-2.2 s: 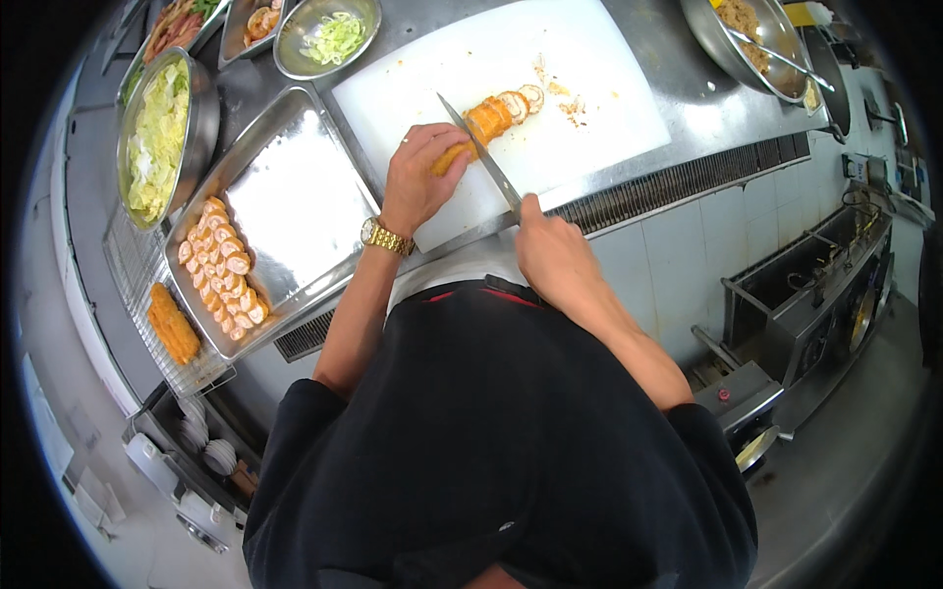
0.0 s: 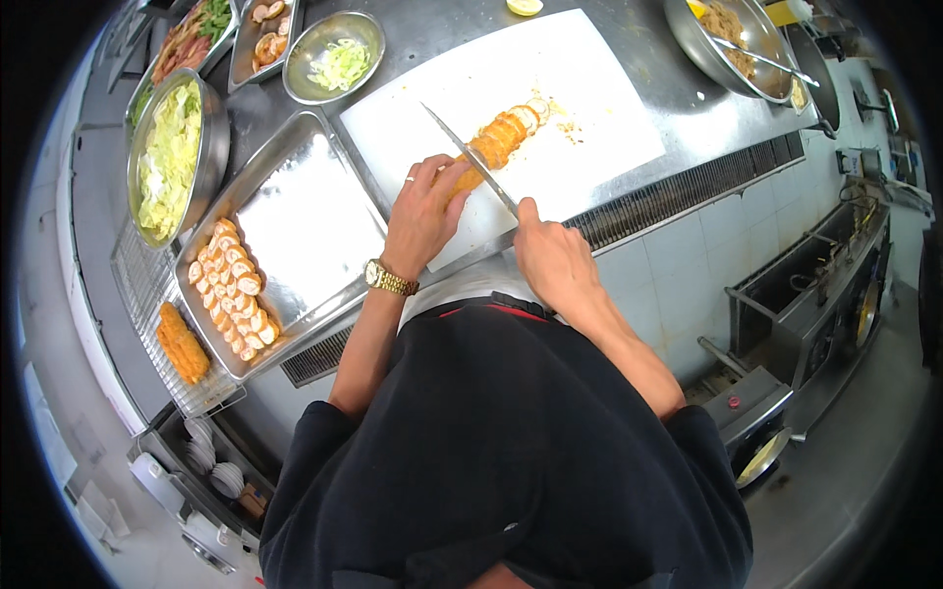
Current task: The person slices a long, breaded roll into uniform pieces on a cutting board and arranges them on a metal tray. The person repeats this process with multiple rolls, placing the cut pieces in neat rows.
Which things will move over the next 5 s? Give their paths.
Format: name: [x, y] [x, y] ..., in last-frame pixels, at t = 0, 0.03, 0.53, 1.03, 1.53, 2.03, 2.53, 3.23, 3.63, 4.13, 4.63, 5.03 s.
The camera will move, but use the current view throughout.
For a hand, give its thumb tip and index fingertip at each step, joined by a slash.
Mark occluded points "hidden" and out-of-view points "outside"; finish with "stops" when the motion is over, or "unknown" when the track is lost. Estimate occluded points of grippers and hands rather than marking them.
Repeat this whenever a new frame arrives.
kitchen knife: [486, 172] [487, 175] [479, 163] [479, 159] [472, 164] [469, 167] [472, 175] [477, 183] [460, 160] [460, 176] [473, 194] [460, 175]
left hand: [463, 197]/[467, 164] [463, 197]/[468, 164] [462, 188]/[465, 157] [457, 193]/[458, 162] [458, 190]/[460, 162] [459, 192]/[458, 164] [455, 197]/[455, 169] [455, 196]/[455, 170] [450, 200]/[448, 173] [448, 201]/[448, 175] stops
right hand: [529, 234]/[534, 228] [527, 233]/[533, 226] [524, 227]/[529, 216] [525, 225]/[528, 219] [521, 232]/[525, 222] [506, 223]/[508, 216] [524, 238]/[527, 232] [514, 235]/[521, 226] [506, 222]/[510, 215] [512, 240]/[514, 234] stops

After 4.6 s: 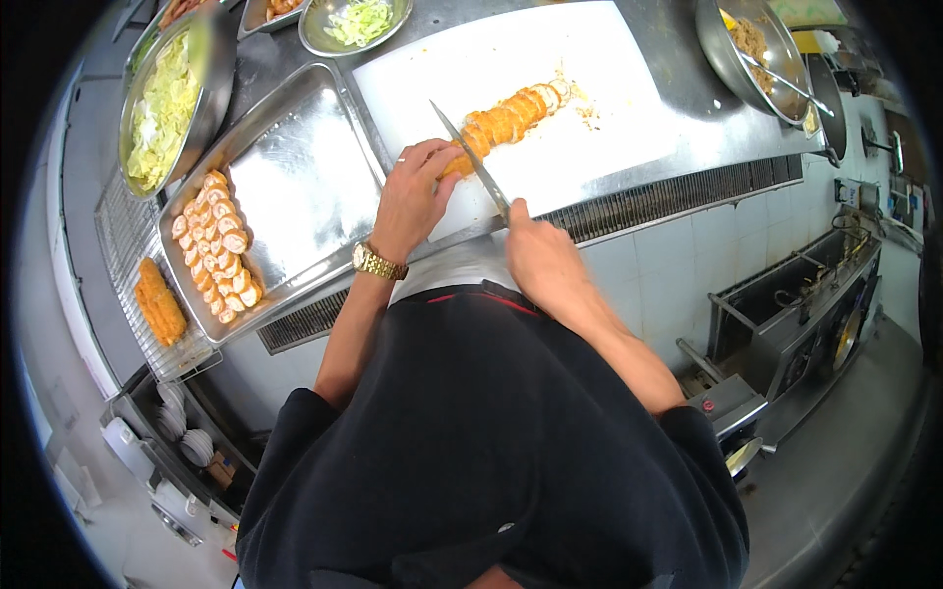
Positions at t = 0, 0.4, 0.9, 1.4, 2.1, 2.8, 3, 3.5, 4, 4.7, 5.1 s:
kitchen knife: [482, 172] [471, 151] [462, 152] [465, 163] [470, 179] [447, 152] [452, 160] [446, 160] [456, 179] [465, 141] [641, 124]
breaded roll end piece: hidden hidden hidden hidden hidden hidden hidden hidden [441, 170] [435, 159] [381, 116]
left hand: [455, 176]/[458, 149] [452, 180]/[452, 152] [450, 178]/[451, 153] [452, 177]/[451, 153] [442, 176]/[439, 159] [437, 175]/[436, 160] [435, 177]/[433, 163] [436, 175]/[436, 166] [436, 171]/[436, 164] [438, 179]/[431, 148] [388, 128]/[371, 96]
right hand: [512, 224]/[517, 216] [512, 221]/[515, 212] [506, 220]/[507, 210] [500, 225]/[505, 217] [511, 249]/[513, 241] [487, 214]/[488, 207] [492, 228]/[495, 221] [488, 229]/[490, 225] [491, 240]/[493, 233] [499, 204]/[513, 203] [634, 167]/[646, 172]

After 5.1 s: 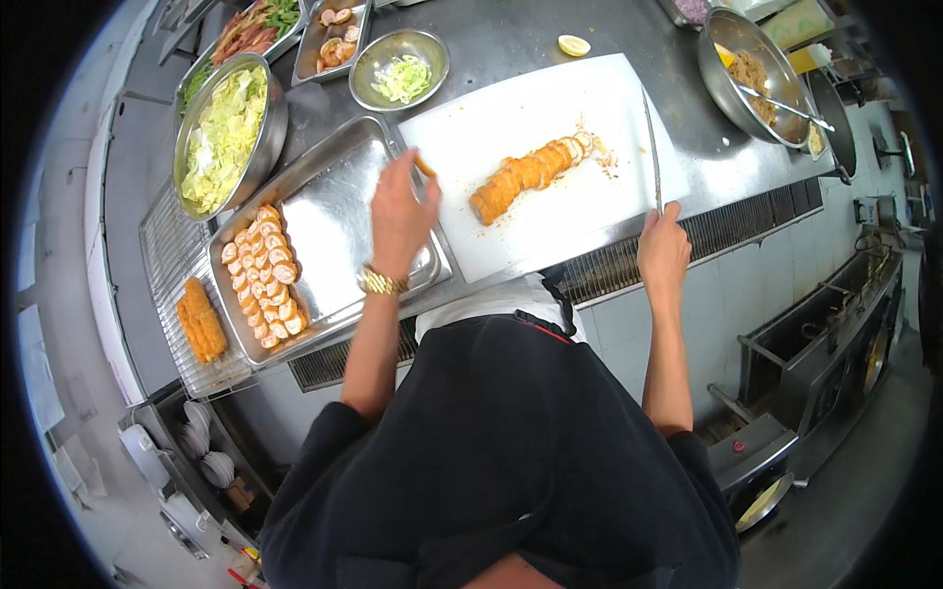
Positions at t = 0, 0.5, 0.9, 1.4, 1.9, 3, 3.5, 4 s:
kitchen knife: [656, 169] [638, 119] [649, 136] stops
breaded roll end piece: [424, 168] [387, 80] [335, 75] [325, 40] [328, 51] [328, 51] [328, 51] hidden
small roll end slice: [585, 143] [585, 143] [587, 145] [611, 142] [415, 27] hidden hidden hidden
small bunch of roll slices: hidden hidden hidden hidden hidden [330, 277] [303, 279] [301, 281]
stack of roll slices: hidden hidden hidden hidden [487, 193] [500, 200] [403, 229] [294, 284]
left hand: [430, 179]/[415, 149] [393, 92]/[376, 72] [343, 82]/[325, 69] [332, 47]/[313, 40] [375, 123]/[362, 106] [348, 275]/[314, 274] [320, 279]/[286, 274] [316, 291]/[287, 266]
right hand: [652, 211]/[664, 214] [639, 148]/[649, 139] [595, 168]/[582, 132] [618, 161]/[619, 136] [479, 56]/[479, 14] [507, 212]/[484, 188] [439, 239]/[404, 195] [332, 290]/[292, 258]

